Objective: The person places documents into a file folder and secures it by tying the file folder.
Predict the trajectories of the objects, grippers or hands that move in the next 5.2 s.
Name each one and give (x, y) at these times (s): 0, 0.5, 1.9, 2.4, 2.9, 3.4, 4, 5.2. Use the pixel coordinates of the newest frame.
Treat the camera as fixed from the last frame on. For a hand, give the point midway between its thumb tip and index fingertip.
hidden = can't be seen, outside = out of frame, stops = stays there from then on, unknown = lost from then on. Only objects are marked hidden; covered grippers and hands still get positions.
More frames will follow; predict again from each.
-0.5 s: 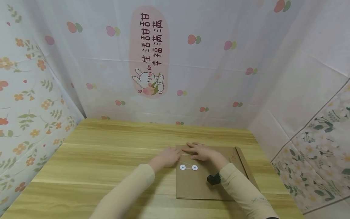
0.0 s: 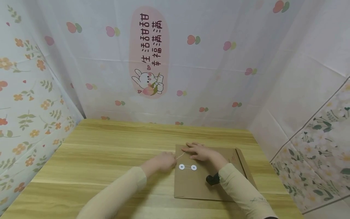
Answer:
white closure string of the kraft folder: (178, 159) (176, 166) (187, 183) (189, 187) (189, 187) (189, 186) (188, 184) (197, 177)
left hand: (175, 168) (174, 180) (199, 217) (185, 197) (180, 174) (179, 167) stops
right hand: (188, 154) (188, 154) (188, 155) (193, 156) (195, 177) (191, 192) (193, 192) (210, 185)

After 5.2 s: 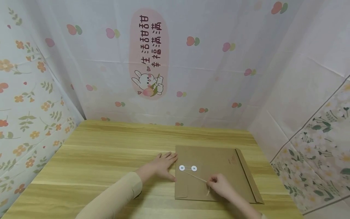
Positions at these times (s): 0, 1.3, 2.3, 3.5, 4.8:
white closure string of the kraft folder: (197, 178) (201, 164) (191, 163) (187, 163) hidden
right hand: (210, 186) (208, 161) (184, 159) unknown

